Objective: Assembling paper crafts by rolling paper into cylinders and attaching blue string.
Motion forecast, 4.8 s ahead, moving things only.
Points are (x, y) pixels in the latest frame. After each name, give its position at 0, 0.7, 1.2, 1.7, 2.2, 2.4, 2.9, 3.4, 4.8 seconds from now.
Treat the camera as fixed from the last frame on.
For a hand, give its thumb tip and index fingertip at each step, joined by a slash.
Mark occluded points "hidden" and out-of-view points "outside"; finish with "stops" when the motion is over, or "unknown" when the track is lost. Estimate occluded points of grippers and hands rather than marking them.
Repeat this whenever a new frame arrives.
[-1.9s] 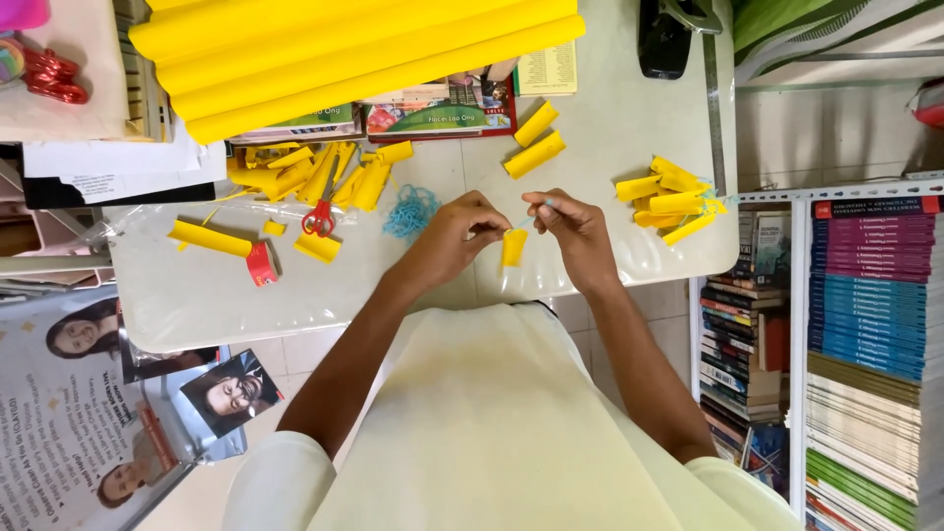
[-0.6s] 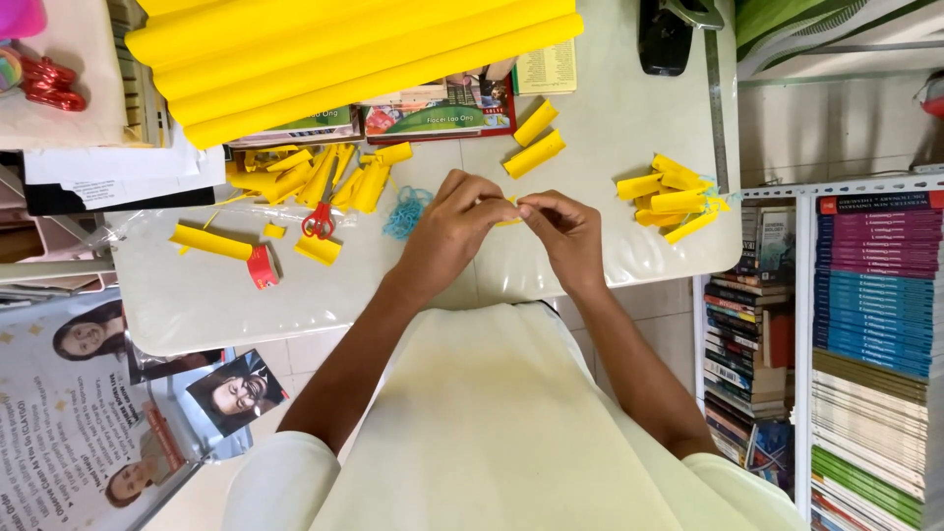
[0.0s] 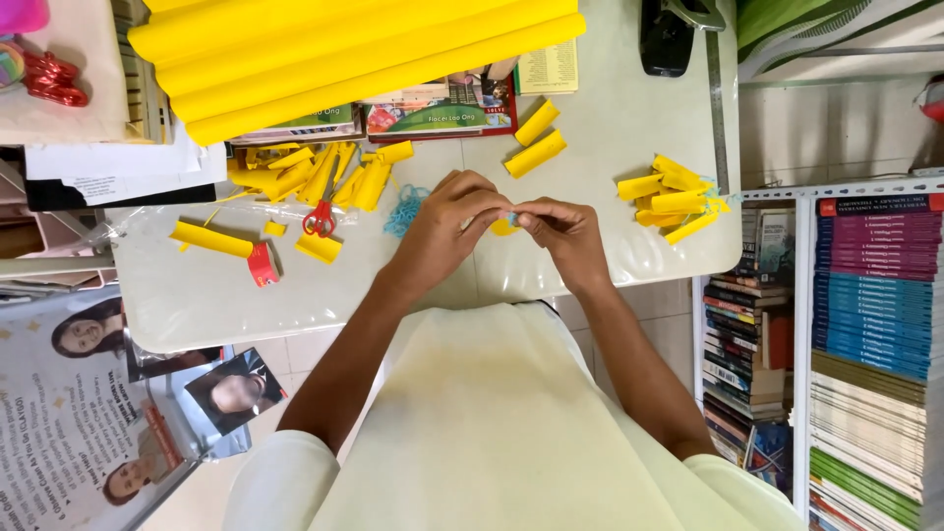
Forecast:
yellow paper roll with blue string: (503, 226) (514, 196) (505, 213) (501, 234) (509, 232) (515, 226) (509, 206) (554, 218) (723, 220)
left hand: (504, 218)/(508, 206) (519, 224)/(519, 209) (519, 219)/(512, 212) (526, 228)/(521, 223) (515, 219)/(521, 202) (514, 220)/(516, 215) (499, 213)/(494, 208) (538, 218)/(538, 215) (694, 199)/(691, 193)
right hand: (520, 218)/(512, 214) (529, 209)/(524, 209) (532, 214)/(527, 216) (531, 222)/(531, 213) (527, 223)/(526, 215) (527, 224)/(523, 215) (552, 215)/(558, 209) (550, 232)/(558, 206) (713, 206)/(715, 198)

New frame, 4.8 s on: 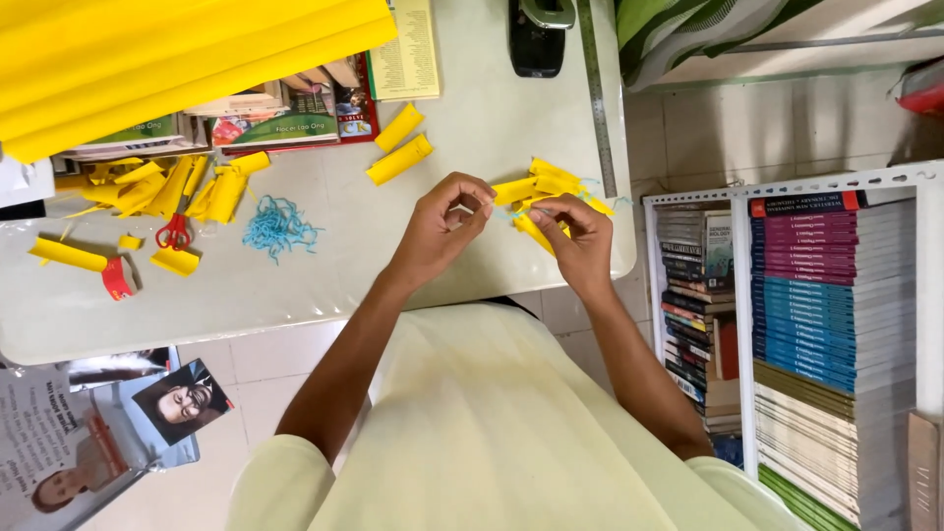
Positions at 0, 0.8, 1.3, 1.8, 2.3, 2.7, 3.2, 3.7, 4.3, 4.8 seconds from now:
yellow paper roll with blue string: (534, 232) (554, 238) (555, 238) (554, 244) (541, 237) (550, 189) hidden hidden hidden hidden
short blue string: hidden hidden hidden hidden hidden hidden hidden (306, 224) (325, 226) (402, 238)
left hand: (489, 211)/(487, 204) (526, 214)/(527, 203) (519, 219)/(529, 195) (504, 232)/(516, 207) (535, 257)/(535, 224) (543, 213)/(544, 201) (332, 240)/(326, 221) (287, 255)/(284, 233) (324, 234)/(326, 220) (338, 217)/(337, 196)
right hand: (534, 216)/(536, 208) (550, 220)/(560, 208) (551, 216)/(559, 203) (547, 222)/(551, 211) (556, 241)/(557, 226) (571, 261)/(571, 247) (420, 253)/(420, 246) (319, 222)/(317, 219) (333, 228)/(333, 224) (414, 227)/(409, 227)

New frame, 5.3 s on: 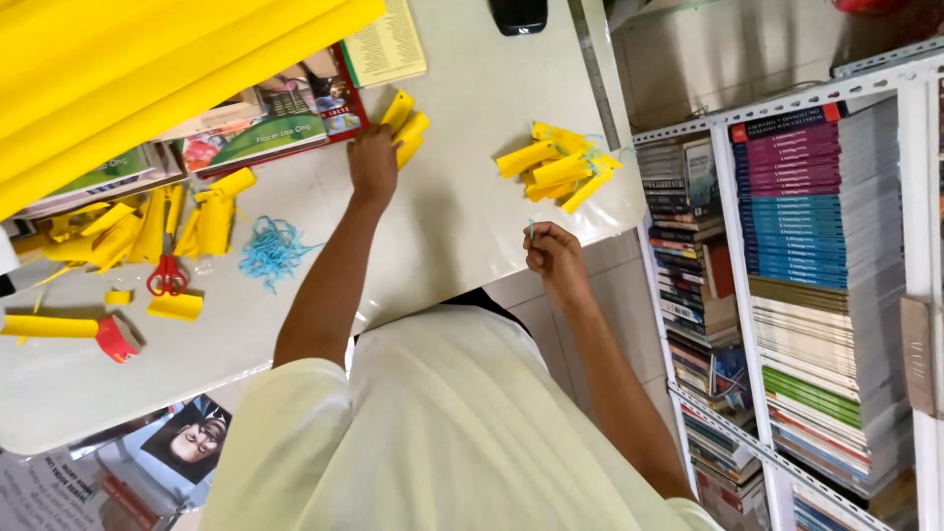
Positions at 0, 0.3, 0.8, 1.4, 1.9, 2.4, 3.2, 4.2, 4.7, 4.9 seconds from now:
yellow paper roll: (409, 139) (410, 146) (391, 148) (417, 202) (415, 229) (424, 242) (415, 249) (374, 265) (283, 328) (304, 341)
short blue string: (531, 230) (517, 231) (483, 211) (455, 201) (448, 205) (464, 209) (429, 211) (418, 238) (338, 286) (333, 292)
left hand: (400, 143)/(391, 137) (388, 154)/(387, 125) (379, 156)/(378, 142) (420, 198)/(422, 199) (422, 221)/(429, 201) (425, 221)/(439, 212) (404, 204)/(407, 206) (382, 237)/(391, 236) (327, 311)/(322, 302) (319, 306)/(316, 299)
right hand: (537, 240)/(534, 235) (524, 222)/(514, 224) (492, 205)/(487, 200) (456, 204)/(454, 195) (455, 208)/(455, 202) (456, 210)/(460, 201) (438, 218)/(440, 212) (447, 227)/(443, 226) (354, 277)/(343, 271) (351, 293)/(334, 285)

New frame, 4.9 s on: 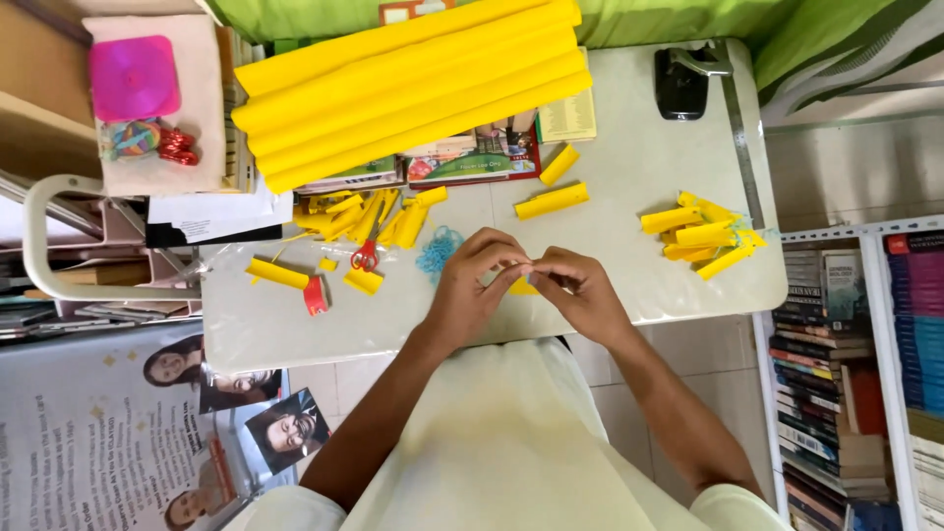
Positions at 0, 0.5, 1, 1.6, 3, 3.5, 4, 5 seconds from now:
yellow paper roll: (522, 286) (573, 281) (598, 274) (620, 258) (617, 258) (610, 259) (587, 238) (621, 281)
short blue string: (529, 268) (575, 261) (608, 254) (634, 240) (621, 251) (612, 245) (612, 233) (600, 302)
left hand: (526, 270)/(526, 265) (573, 256)/(573, 253) (602, 253)/(597, 251) (622, 258)/(618, 243) (617, 249)/(615, 249) (602, 241)/(597, 247) (570, 234)/(570, 241) (606, 265)/(600, 272)
right hand: (533, 278)/(523, 269) (576, 264)/(570, 271) (608, 251)/(599, 263) (633, 237)/(614, 246) (626, 254)/(629, 248) (628, 249)/(628, 241) (654, 232)/(654, 223) (649, 229)/(609, 218)

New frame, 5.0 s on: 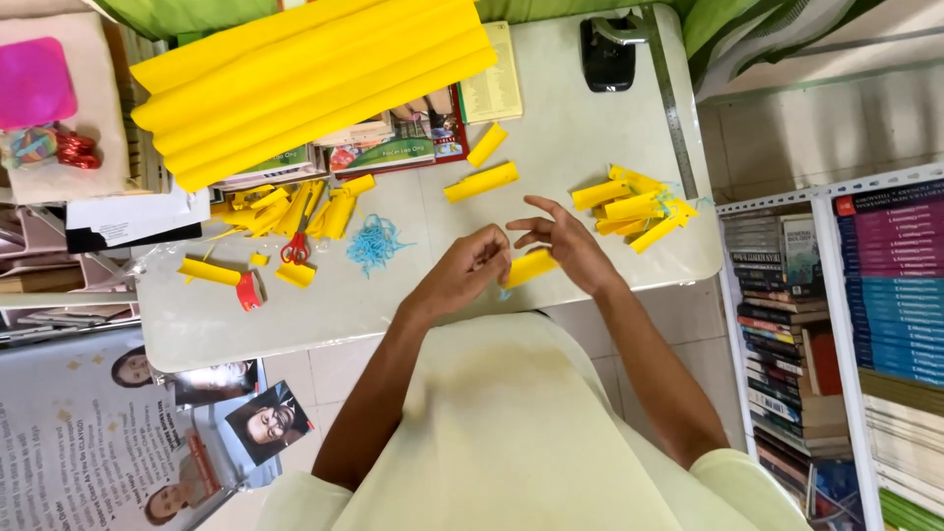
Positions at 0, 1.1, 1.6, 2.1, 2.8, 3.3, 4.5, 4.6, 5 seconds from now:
yellow paper roll: (529, 267) (593, 202) stops
yellow paper roll: (481, 181) (481, 181) (481, 181) (481, 181) (481, 181) (481, 187) (464, 227) (463, 227) (463, 235)
short blue string: hidden hidden hidden (446, 238) (511, 225) (569, 255) (489, 246) stops
left hand: (507, 253)/(504, 260) (380, 287)/(378, 277) (338, 292)/(336, 280) (394, 244)/(393, 231) (414, 272)/(414, 241) (464, 201)/(459, 192) (449, 235)/(451, 221) (446, 237)/(448, 223) (441, 251)/(452, 235)
right hand: (556, 213)/(523, 203) (537, 221)/(547, 204) (399, 251)/(398, 247) (455, 240)/(456, 235) (517, 239)/(511, 231) (567, 254)/(564, 252) (493, 231)/(485, 240) (494, 232)/(487, 240) (493, 232)/(488, 249)

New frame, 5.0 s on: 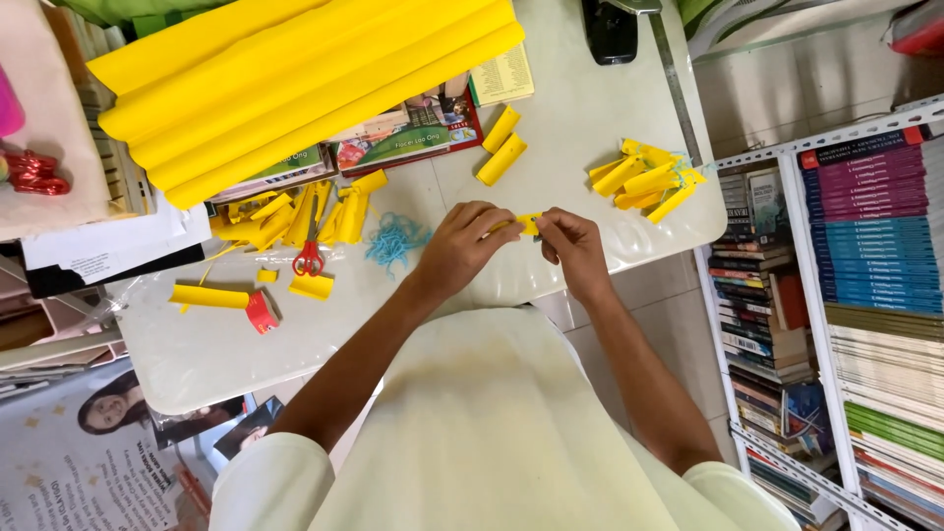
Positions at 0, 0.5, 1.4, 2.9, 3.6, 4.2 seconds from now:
yellow paper roll: (528, 224) (523, 232) (517, 209) (500, 249) (517, 202) (510, 207)
short blue string: (537, 233) (525, 237) (515, 226) (514, 234) (525, 222) (522, 224)
left hand: (504, 243)/(518, 225) (521, 232)/(518, 225) (492, 223)/(487, 215) (509, 230)/(511, 219) stops
right hand: (543, 217)/(539, 235) (529, 234)/(528, 237) (543, 224)/(533, 220) (522, 227)/(509, 237) (528, 220)/(522, 221) (525, 232)/(522, 222)

